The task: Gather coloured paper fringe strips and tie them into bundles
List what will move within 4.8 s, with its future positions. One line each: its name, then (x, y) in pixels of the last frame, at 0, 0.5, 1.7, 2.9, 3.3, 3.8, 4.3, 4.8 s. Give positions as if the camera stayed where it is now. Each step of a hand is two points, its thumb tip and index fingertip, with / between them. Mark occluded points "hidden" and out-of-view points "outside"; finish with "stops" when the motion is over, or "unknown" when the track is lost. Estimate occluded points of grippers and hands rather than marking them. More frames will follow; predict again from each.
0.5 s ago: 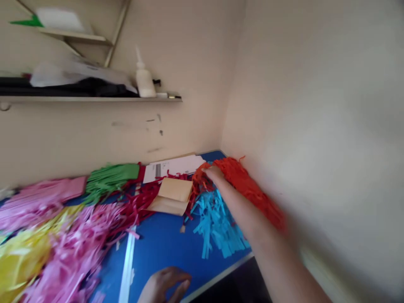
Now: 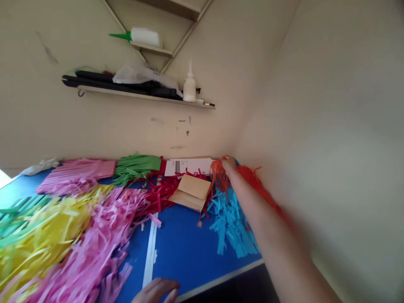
small orange paper fringe piece: hidden (155, 257) (172, 264) (181, 263) (183, 263) (187, 261) (187, 259) (185, 258)

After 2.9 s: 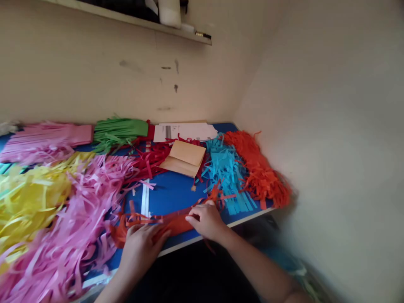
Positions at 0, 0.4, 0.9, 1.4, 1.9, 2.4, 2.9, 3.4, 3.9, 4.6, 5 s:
small orange paper fringe piece: (174, 223) (175, 222) (179, 221) (179, 220) (177, 218) (174, 217) (179, 214) stops
left hand: (170, 230)/(166, 227) (166, 217)/(160, 226) (164, 218)/(164, 215) (165, 231)/(171, 222) (165, 229)/(169, 223) (161, 220)/(160, 224) (161, 217)/(162, 214) (170, 216)/(171, 217) (160, 224)/(160, 225) (162, 220)/(174, 219) (171, 213)/(174, 217)
right hand: (186, 219)/(189, 220) (184, 211)/(189, 213) (192, 204)/(194, 203) (201, 224)/(193, 218) (192, 218)/(188, 216) (188, 208)/(194, 211) (190, 205)/(194, 198) (182, 213)/(186, 210) (193, 209)/(195, 208) (187, 212)/(189, 210) (179, 208)/(181, 209)

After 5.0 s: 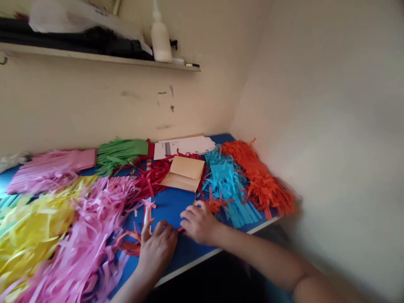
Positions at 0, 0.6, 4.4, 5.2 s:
small orange paper fringe piece: (180, 230) (182, 231) hidden (188, 258)
left hand: (174, 229)/(177, 234) (168, 238)/(166, 241) unknown
right hand: (182, 223)/(185, 224) (193, 223)/(196, 222) (186, 208)/(183, 208) (191, 256)/(192, 256)

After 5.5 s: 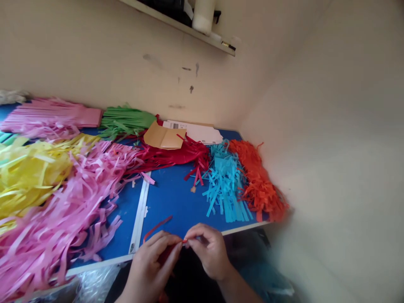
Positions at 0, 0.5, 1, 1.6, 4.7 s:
left hand: (181, 244)/(184, 248) (183, 246)/(188, 245) (185, 251)/(189, 254) (185, 253)/(189, 247) (171, 255)/(177, 241)
right hand: (188, 237)/(184, 240) (186, 242)/(186, 239) (186, 249)/(187, 248) (190, 249)/(189, 244) (229, 259)/(232, 254)

